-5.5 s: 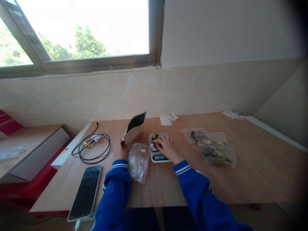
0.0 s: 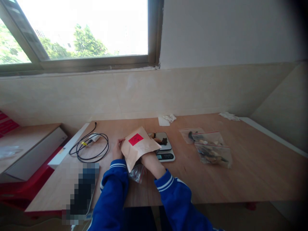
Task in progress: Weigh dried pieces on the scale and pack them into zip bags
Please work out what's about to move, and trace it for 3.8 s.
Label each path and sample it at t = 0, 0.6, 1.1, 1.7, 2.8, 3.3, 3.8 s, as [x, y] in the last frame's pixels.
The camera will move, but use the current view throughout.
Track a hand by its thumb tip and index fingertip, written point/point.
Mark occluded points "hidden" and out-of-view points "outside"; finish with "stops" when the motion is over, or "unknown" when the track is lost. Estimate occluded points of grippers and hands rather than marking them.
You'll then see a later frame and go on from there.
brown paper pouch with red label: [139, 145] [138, 144] [138, 145] [138, 144] hidden [136, 137] hidden
right hand: [139, 153]/[135, 145] [143, 155]/[134, 158] [146, 159]/[136, 157] [145, 155]/[139, 158] [166, 145]/[164, 143] [166, 141]/[164, 137] [162, 135]/[161, 133]

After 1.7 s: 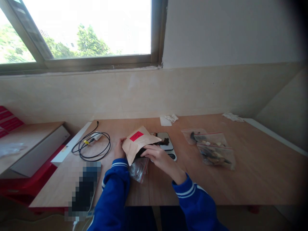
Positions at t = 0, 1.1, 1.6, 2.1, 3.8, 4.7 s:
brown paper pouch with red label: [139, 143] hidden [138, 136] hidden [138, 145] [132, 131]
right hand: [146, 155]/[140, 158] [168, 145]/[165, 143] [168, 141]/[166, 137] [164, 135]/[162, 132] unknown

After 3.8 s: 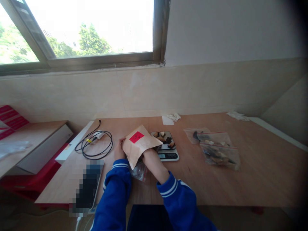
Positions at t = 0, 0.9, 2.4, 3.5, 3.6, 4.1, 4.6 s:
brown paper pouch with red label: [140, 144] [134, 129] [129, 125] [139, 124] stops
stack of empty clear zip bags: [140, 171] [140, 171] [140, 171] [140, 171] [140, 171] [140, 171] [131, 160]
left hand: [127, 145]/[126, 139] [124, 145]/[123, 139] [116, 145]/[115, 143] [133, 129]/[130, 125] [132, 128]/[129, 125] [130, 140]/[123, 134] [141, 166]/[143, 158]

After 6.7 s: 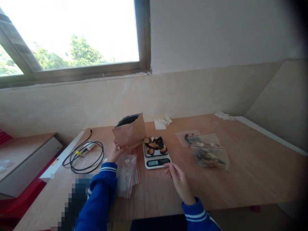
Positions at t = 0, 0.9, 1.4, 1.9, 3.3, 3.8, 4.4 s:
brown paper pouch with red label: hidden [128, 133] [131, 136] [132, 140] [125, 131] stops
stack of empty clear zip bags: [128, 175] [128, 175] [128, 175] [128, 175] [119, 176] [112, 177] [112, 177]
clear zip bag with red seal: hidden hidden hidden hidden [127, 172] [138, 173] [138, 173]
right hand: [171, 165]/[164, 166] [174, 147]/[168, 146] [137, 134]/[131, 125] [135, 135]/[134, 138] [150, 183]/[143, 187] [149, 185]/[144, 185] [150, 182]/[149, 186]

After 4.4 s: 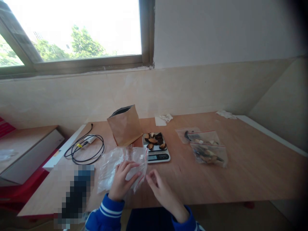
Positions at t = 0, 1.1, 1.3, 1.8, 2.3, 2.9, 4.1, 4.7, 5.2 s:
clear zip bag with red seal: [136, 167] [147, 162] [145, 155] hidden hidden [136, 147] hidden [139, 152] [141, 153]
handful of brown dried pieces: [154, 142] [154, 142] [154, 142] [154, 142] [154, 142] [154, 142] [160, 140] [145, 138] [146, 139]
left hand: [138, 174]/[139, 167] [136, 159]/[137, 151] [134, 151]/[133, 141] unknown
right hand: [147, 176]/[147, 179] [161, 161]/[157, 164] [165, 160]/[157, 159] [164, 148]/[162, 145] [163, 145]/[166, 144] [155, 140]/[153, 139] [156, 140]/[158, 137] [142, 140]/[142, 138] [143, 141]/[144, 139]

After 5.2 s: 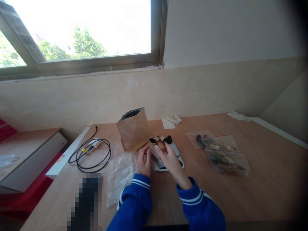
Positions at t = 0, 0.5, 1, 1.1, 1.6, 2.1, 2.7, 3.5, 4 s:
clear zip bag with red seal: [153, 159] [150, 157] [148, 157] [149, 157] [147, 156] stops
handful of brown dried pieces: [159, 144] [161, 148] [152, 162] [152, 163] [151, 162] [150, 161] [148, 160] stops
small dark dried pieces: [166, 139] [166, 139] [166, 139] [163, 140] [158, 141] [157, 140] [162, 147] [147, 158] [148, 159]
left hand: [149, 151]/[149, 145] [142, 152]/[141, 146] [145, 154]/[143, 147] [143, 154]/[141, 147] [139, 154]/[138, 149] [137, 152]/[136, 148] stops
right hand: [156, 146]/[155, 143] [158, 150]/[158, 150] [155, 150]/[152, 142] [158, 145]/[155, 140] [158, 143]/[154, 138] [154, 142]/[153, 133] [163, 148]/[159, 144] [162, 140]/[155, 138] [163, 139]/[161, 139]

